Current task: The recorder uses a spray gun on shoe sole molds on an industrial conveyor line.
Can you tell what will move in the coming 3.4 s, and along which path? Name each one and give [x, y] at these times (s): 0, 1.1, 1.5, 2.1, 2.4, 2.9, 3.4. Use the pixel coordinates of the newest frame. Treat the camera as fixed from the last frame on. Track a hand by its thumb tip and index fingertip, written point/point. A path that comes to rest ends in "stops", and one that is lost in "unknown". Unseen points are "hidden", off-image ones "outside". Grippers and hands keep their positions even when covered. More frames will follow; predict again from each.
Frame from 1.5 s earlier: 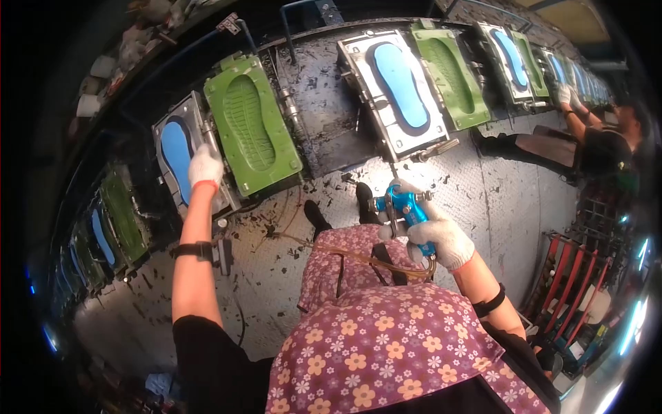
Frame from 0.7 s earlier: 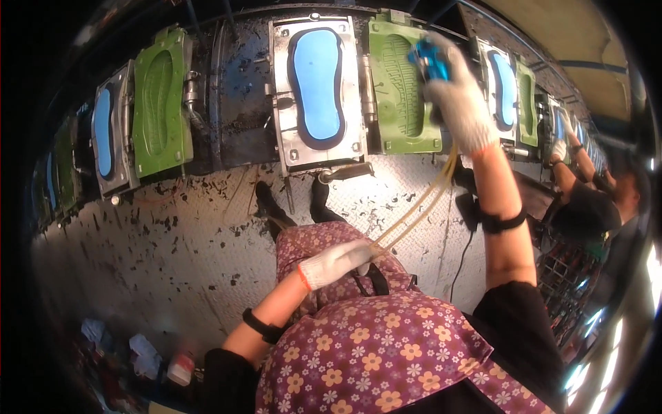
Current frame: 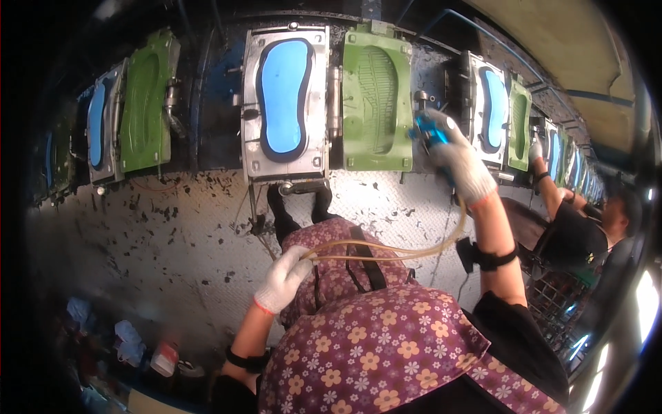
blue spray gun: [430, 132] [451, 234] [452, 238] [482, 239] [494, 243] [520, 220] [541, 165]
yellow twin hose: [393, 254] [442, 264] [459, 272] [488, 257] [486, 250] [537, 239] [529, 222]
left hand: [309, 260]/[312, 256] [242, 119]/[240, 100] [241, 116]/[232, 108] [436, 155]/[435, 151] [408, 138]/[407, 132] [364, 230]/[356, 225] [505, 241]/[507, 237]
right hand: [434, 153]/[424, 115] [459, 263]/[442, 213] [461, 266]/[444, 218] [491, 264]/[471, 228] [503, 264]/[484, 234] [526, 240]/[514, 206] [539, 182]/[544, 150]

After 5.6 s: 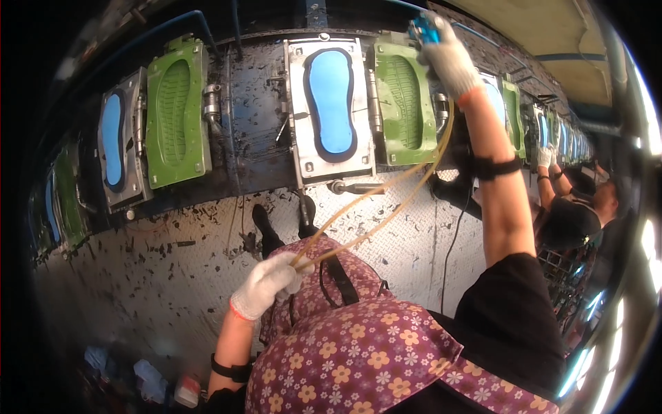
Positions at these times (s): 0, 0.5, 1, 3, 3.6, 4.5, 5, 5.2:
blue spray gun: [424, 33] [468, 120] [485, 55] [449, 276] [469, 270] [495, 244] [529, 189] [536, 163]
yellow twin hose: [378, 207] [428, 233] [416, 169] [402, 265] [418, 248] [445, 226] [502, 231] [510, 218]
left hand: [293, 268]/[309, 263] [325, 260]/[330, 238] [350, 264]/[338, 237] [280, 193]/[278, 185] [287, 137]/[283, 136] [289, 151]/[285, 149] [501, 217]/[493, 218] [495, 224]/[486, 226]
right hand: [421, 54]/[423, 19] [474, 138]/[461, 104] [480, 68]/[483, 43] [453, 275]/[446, 262] [474, 269]/[467, 258] [498, 243]/[492, 234] [529, 199]/[526, 179] [535, 177]/[537, 151]

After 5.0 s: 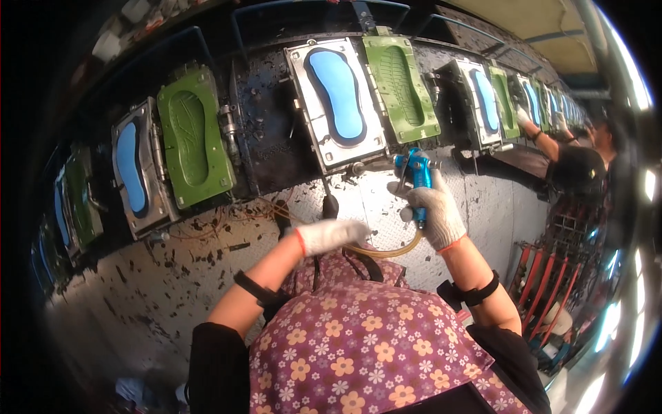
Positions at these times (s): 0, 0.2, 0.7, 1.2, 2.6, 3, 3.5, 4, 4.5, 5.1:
blue spray gun: [417, 175] [429, 125] [420, 18] [442, 88] [524, 82] [530, 69] [535, 119] [551, 95] [546, 133] [564, 141]
yellow twin hose: [385, 253] [414, 225] [425, 159] [439, 198] [518, 156] [538, 148] [540, 175] [526, 154] [515, 182] [527, 196]
left hand: [367, 232]/[373, 231] [375, 241]/[374, 242] [379, 233]/[379, 229] [378, 234]/[378, 229] [495, 181]/[491, 178] [524, 169]/[518, 159] [517, 178]/[514, 168] [507, 184]/[501, 173] [487, 184]/[483, 179] [496, 208]/[493, 201]
right hand: [413, 195]/[412, 158] [430, 149]/[430, 103] [420, 27]/[413, 4] [449, 100]/[437, 75] [526, 96]/[523, 72] [531, 77]/[528, 60] [539, 130]/[532, 112] [554, 104]/[548, 85] [551, 145]/[544, 122] [567, 153]/[560, 130]

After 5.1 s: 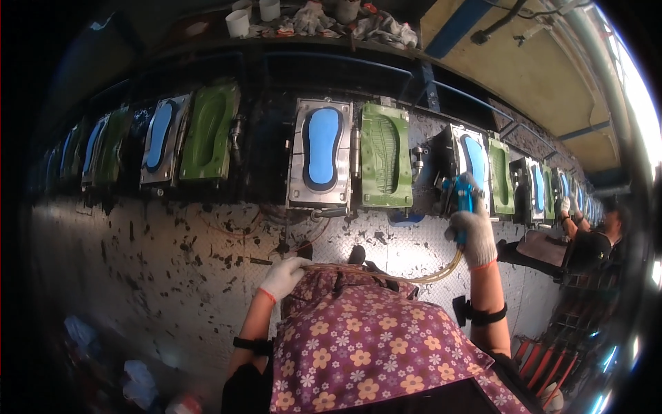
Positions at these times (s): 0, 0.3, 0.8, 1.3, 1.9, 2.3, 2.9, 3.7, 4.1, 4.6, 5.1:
blue spray gun: [461, 198] [477, 226] [516, 238] [526, 171] [538, 199] [537, 168] [543, 205] [563, 195] [560, 219] [563, 163] [573, 194]
yellow twin hose: [388, 276] [397, 282] [449, 278] [491, 242] [525, 253] [521, 233] [525, 250] [534, 240] [549, 253] [555, 219] [566, 231]
left hand: [303, 271]/[309, 262] [319, 268]/[326, 262] [394, 250]/[395, 246] [449, 248]/[449, 245] [485, 251]/[489, 244] [496, 245]/[497, 239] [499, 245]/[497, 238] [507, 238]/[506, 231] [527, 245]/[529, 242] [541, 235]/[542, 228] [547, 234]/[550, 228]
right hand: [457, 220]/[465, 178] [474, 242]/[480, 208] [512, 252]/[520, 227] [524, 184]/[528, 158] [542, 211]/[537, 190] [536, 178]/[538, 159] [549, 219]/[541, 194] [562, 207]/[565, 184] [561, 229]/[562, 210] [563, 171]/[564, 154] [575, 203]/[572, 187]

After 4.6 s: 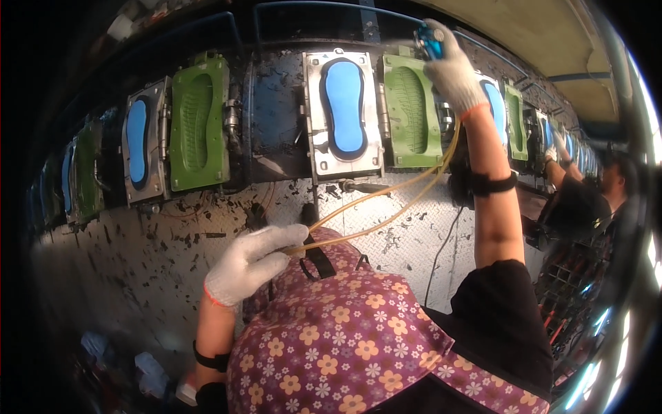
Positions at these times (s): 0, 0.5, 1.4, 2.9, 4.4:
blue spray gun: [429, 43] [492, 135] [505, 146] [540, 177] [541, 119]
yellow twin hose: [383, 207] [444, 245] [469, 241] [517, 235] [535, 181]
left hand: [282, 260]/[300, 235] [334, 256]/[355, 236] [383, 259]/[394, 241] [473, 219]/[479, 215] [519, 195]/[517, 185]
right hand: [433, 64]/[429, 22] [498, 161]/[490, 117] [510, 175]/[501, 122] [540, 191]/[542, 164] [540, 128]/[540, 111]

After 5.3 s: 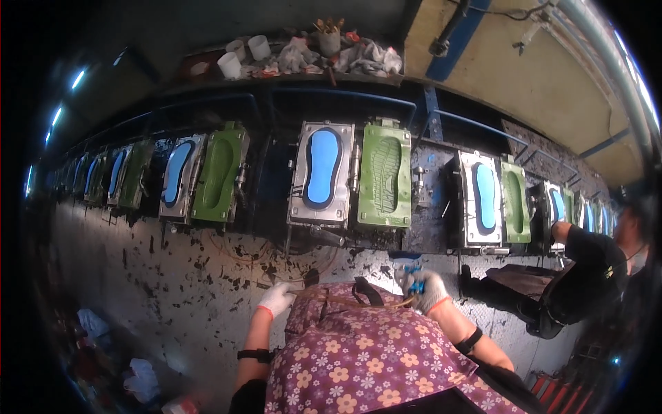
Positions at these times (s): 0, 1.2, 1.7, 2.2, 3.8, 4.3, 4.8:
blue spray gun: [415, 284] [447, 344] [499, 280] [527, 191] [549, 218] [560, 241] [568, 232]
yellow twin hose: [372, 304] [404, 333] [464, 321] [493, 260] [520, 263] [519, 271] [543, 273]
left hand: [291, 295]/[295, 287] [323, 298]/[326, 296] [459, 318]/[460, 306] [460, 288]/[451, 289] [486, 272]/[479, 271] [499, 268]/[494, 267] [520, 269]/[520, 264]
right hand: [413, 274]/[403, 268] [450, 338]/[446, 329] [496, 286]/[494, 269] [526, 206]/[528, 178] [550, 218]/[546, 205] [561, 251]/[558, 238] [566, 242]/[571, 223]

